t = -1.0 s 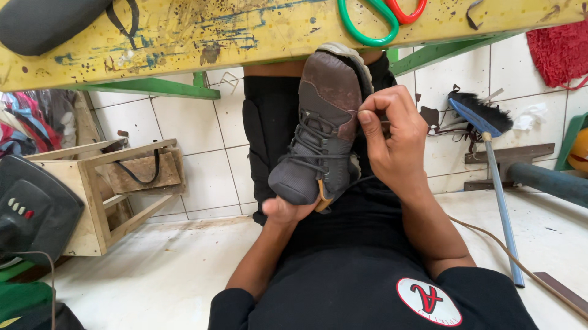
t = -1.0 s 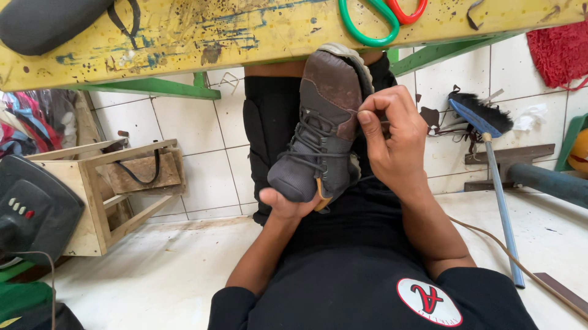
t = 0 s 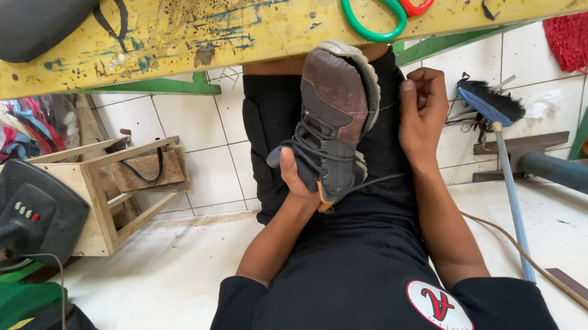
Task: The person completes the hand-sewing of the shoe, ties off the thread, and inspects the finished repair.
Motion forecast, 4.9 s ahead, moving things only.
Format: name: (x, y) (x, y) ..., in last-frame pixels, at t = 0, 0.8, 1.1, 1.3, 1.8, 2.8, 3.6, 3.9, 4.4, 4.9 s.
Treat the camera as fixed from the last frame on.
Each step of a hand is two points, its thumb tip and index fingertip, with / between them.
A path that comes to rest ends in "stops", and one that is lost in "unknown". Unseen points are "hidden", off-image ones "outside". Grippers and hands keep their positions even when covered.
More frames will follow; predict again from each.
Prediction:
brown and gray lace-up shoe: (331, 126) (330, 121) (333, 123) (332, 122) (331, 122) (330, 121) (337, 119) (339, 118) (343, 117) (347, 116)
sewing needle with thin thread: (390, 105) (356, 113) (355, 112) (355, 112) (354, 112) (347, 113) (357, 111) (360, 111) hidden hidden
left hand: (279, 148)/(323, 115) (280, 148)/(323, 97) (266, 153)/(328, 107) (263, 145)/(328, 94) (266, 152)/(326, 106) (270, 152)/(331, 108) (282, 154)/(331, 110) (287, 150)/(344, 131) (296, 157)/(356, 131) (310, 147)/(355, 137)
right hand: (413, 79)/(411, 78) (363, 122)/(354, 121) (365, 120)/(356, 114) (365, 119)/(356, 113) (368, 120)/(354, 113) (366, 120)/(349, 113) (375, 117)/(365, 118) (379, 115)/(362, 110) (380, 110)/(373, 110) (374, 104)/(382, 118)

